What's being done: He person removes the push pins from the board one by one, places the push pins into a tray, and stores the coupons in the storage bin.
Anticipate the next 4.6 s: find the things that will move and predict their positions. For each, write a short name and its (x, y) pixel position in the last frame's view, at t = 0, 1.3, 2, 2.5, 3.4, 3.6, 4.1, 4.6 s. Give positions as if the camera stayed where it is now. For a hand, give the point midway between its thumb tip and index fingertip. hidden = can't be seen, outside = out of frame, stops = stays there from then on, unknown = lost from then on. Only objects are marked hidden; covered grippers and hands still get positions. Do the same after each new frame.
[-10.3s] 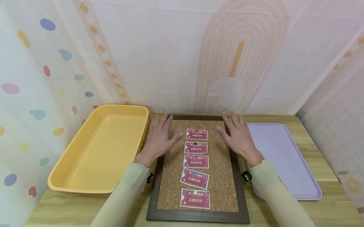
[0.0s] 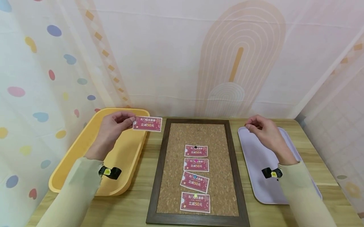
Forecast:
pink coupon: hidden (126, 127) (125, 131) (124, 134) (123, 137) stops
red push pin: hidden (258, 133) (255, 137) (253, 139) stops

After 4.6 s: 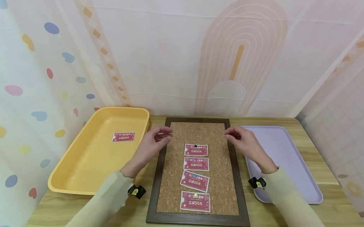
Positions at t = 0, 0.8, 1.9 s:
left hand: (163, 134) (175, 140) (175, 141)
right hand: (217, 135) (200, 139) (189, 144)

